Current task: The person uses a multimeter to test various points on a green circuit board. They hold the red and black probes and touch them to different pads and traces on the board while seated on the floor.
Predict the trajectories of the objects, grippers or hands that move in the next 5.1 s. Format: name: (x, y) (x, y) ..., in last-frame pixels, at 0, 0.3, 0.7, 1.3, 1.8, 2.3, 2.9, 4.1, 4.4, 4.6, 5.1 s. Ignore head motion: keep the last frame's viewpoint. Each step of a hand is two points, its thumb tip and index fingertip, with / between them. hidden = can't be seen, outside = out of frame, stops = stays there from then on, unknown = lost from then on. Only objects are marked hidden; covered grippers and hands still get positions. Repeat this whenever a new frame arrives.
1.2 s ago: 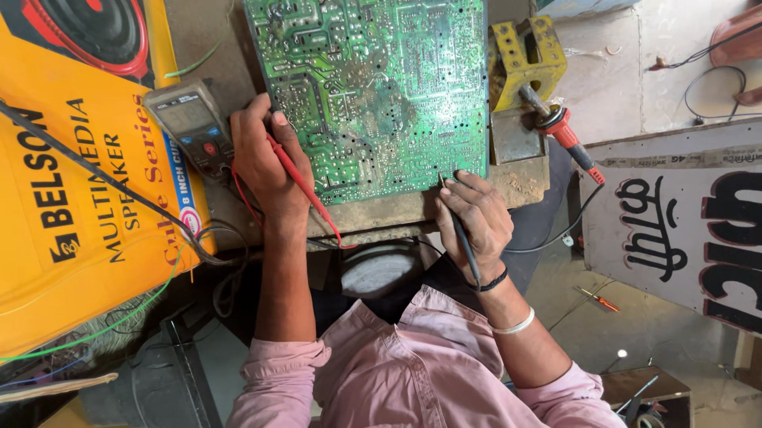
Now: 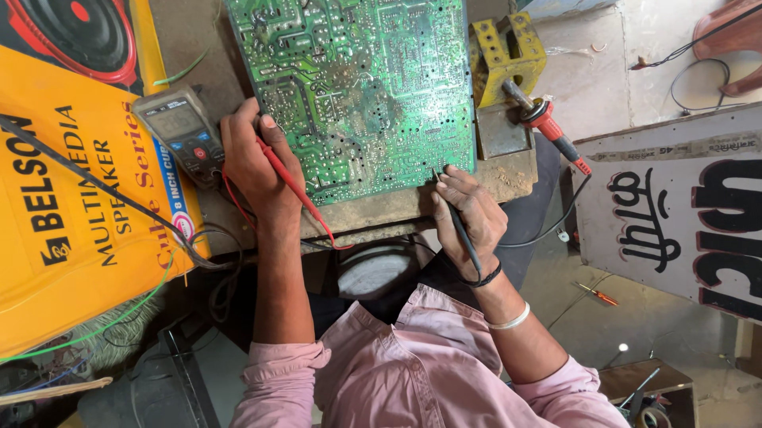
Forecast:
red multimeter probe: (292, 183) (291, 185) (292, 184) (293, 183) (294, 185) (294, 185) (294, 185) (294, 184) (294, 191) (301, 217) (363, 235)
black multimeter probe: (460, 229) (459, 229) (459, 230) (456, 237) (452, 236) (462, 238) (461, 238) (465, 217) (465, 211) stops
left hand: (264, 116)/(255, 99) (264, 117)/(255, 99) (264, 115)/(257, 99) (266, 114)/(257, 97) (265, 114)/(257, 98) (267, 116)/(259, 99) (266, 114)/(257, 99) (263, 115)/(255, 98) (260, 121)/(245, 95) (271, 148)/(248, 117) (382, 188)/(369, 157)
right hand: (438, 191)/(442, 186) (435, 190)/(440, 186) (436, 192)/(441, 189) (430, 199)/(435, 198) (426, 197)/(431, 196) (438, 198)/(455, 192) (432, 198)/(445, 200) (432, 204)/(423, 186) (431, 193)/(422, 192) (428, 188)/(422, 190) (420, 184)/(418, 182)

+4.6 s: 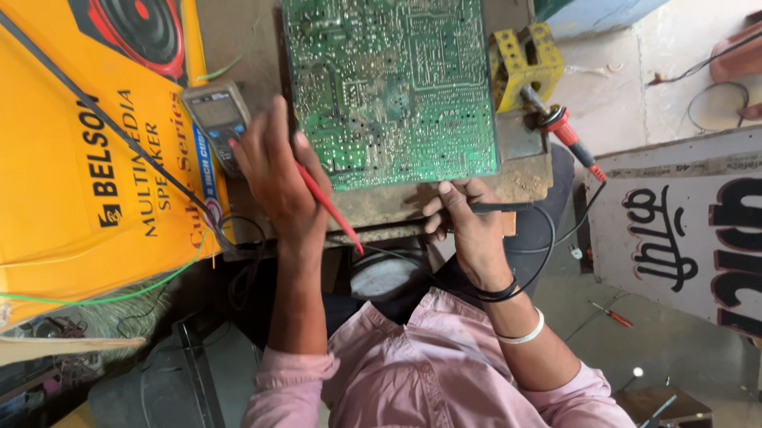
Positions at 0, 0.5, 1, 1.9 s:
red multimeter probe: (326, 203) (384, 226) stops
left hand: (304, 136)/(285, 105) (403, 182)/(393, 151) stops

